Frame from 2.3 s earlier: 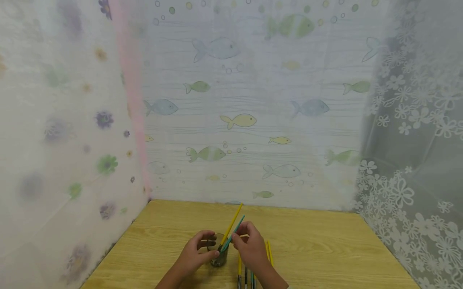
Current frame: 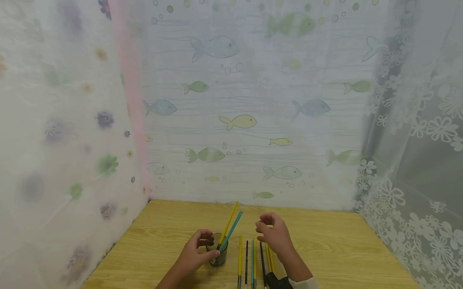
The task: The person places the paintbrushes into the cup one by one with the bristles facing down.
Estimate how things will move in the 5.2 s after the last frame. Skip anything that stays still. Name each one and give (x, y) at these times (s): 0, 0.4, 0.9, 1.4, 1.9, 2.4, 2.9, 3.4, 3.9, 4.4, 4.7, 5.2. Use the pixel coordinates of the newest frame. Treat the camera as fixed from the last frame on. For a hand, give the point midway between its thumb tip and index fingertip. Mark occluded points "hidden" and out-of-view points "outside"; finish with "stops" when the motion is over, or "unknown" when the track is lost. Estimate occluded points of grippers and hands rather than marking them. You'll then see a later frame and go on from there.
yellow paintbrush: (272, 262) (272, 262) (272, 262) (272, 262) (272, 262) (272, 265) (272, 265) (274, 264) (277, 260) (281, 248) (280, 240) (279, 230)
right hand: (256, 220) (265, 220) (273, 228) (275, 241) (271, 249) (267, 254) (267, 254) (269, 253) (273, 242) (278, 228) (279, 220) (280, 212)

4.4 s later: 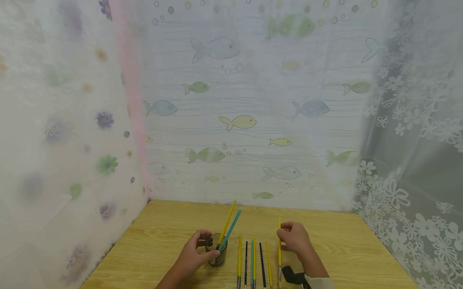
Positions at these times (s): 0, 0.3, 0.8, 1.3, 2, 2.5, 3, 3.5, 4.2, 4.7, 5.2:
yellow paintbrush: (280, 248) (280, 240) (278, 230) (270, 219) (251, 221) (242, 226) (236, 231) (233, 234) (222, 218) stops
right hand: (277, 228) (279, 221) (280, 212) (275, 206) (259, 210) (247, 216) (239, 223) (236, 226) (238, 227) (247, 231) (263, 235)

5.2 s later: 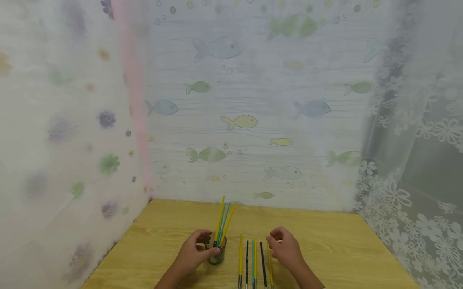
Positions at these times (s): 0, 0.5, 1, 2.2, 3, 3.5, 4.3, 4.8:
thin yellow paintbrush: (271, 264) (271, 264) (271, 264) (250, 254) (265, 233) (263, 217) (256, 203) (249, 203)
right hand: (265, 236) (277, 248) (274, 251) (268, 254) (267, 232) (268, 219) (265, 209) (260, 209)

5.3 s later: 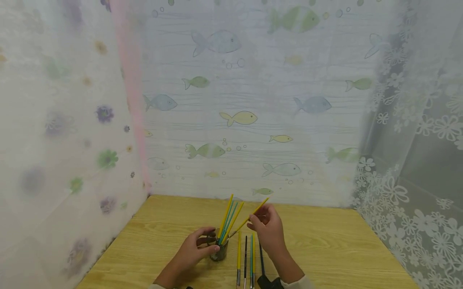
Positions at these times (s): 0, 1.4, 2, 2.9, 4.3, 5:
thin yellow paintbrush: (248, 219) (236, 227) (234, 229) (234, 232) (228, 222) (228, 222)
right hand: (251, 213) (235, 223) (233, 227) (236, 227) (266, 223) (270, 242)

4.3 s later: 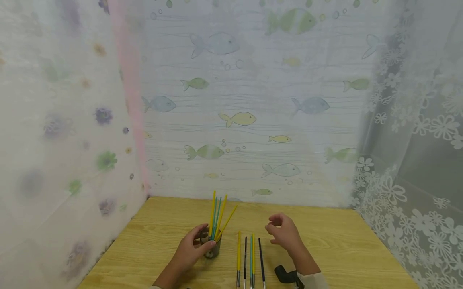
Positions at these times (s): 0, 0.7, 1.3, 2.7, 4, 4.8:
black paintbrush: (262, 260) (262, 260) (262, 260) (253, 249) (271, 248) (266, 224)
right hand: (265, 223) (269, 242) (266, 246) (256, 248) (268, 228) (269, 209)

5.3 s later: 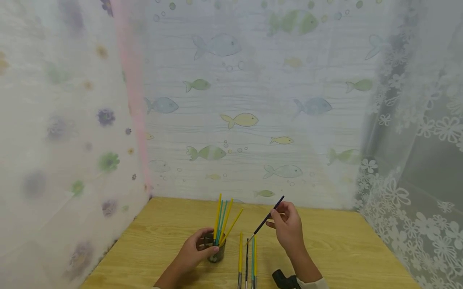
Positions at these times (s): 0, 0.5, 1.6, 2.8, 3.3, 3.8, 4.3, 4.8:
black paintbrush: (265, 220) (254, 217) (232, 227) (230, 229) (228, 226) stops
right hand: (271, 208) (260, 205) (235, 216) (234, 221) (245, 226) (257, 235) (256, 245) (251, 254)

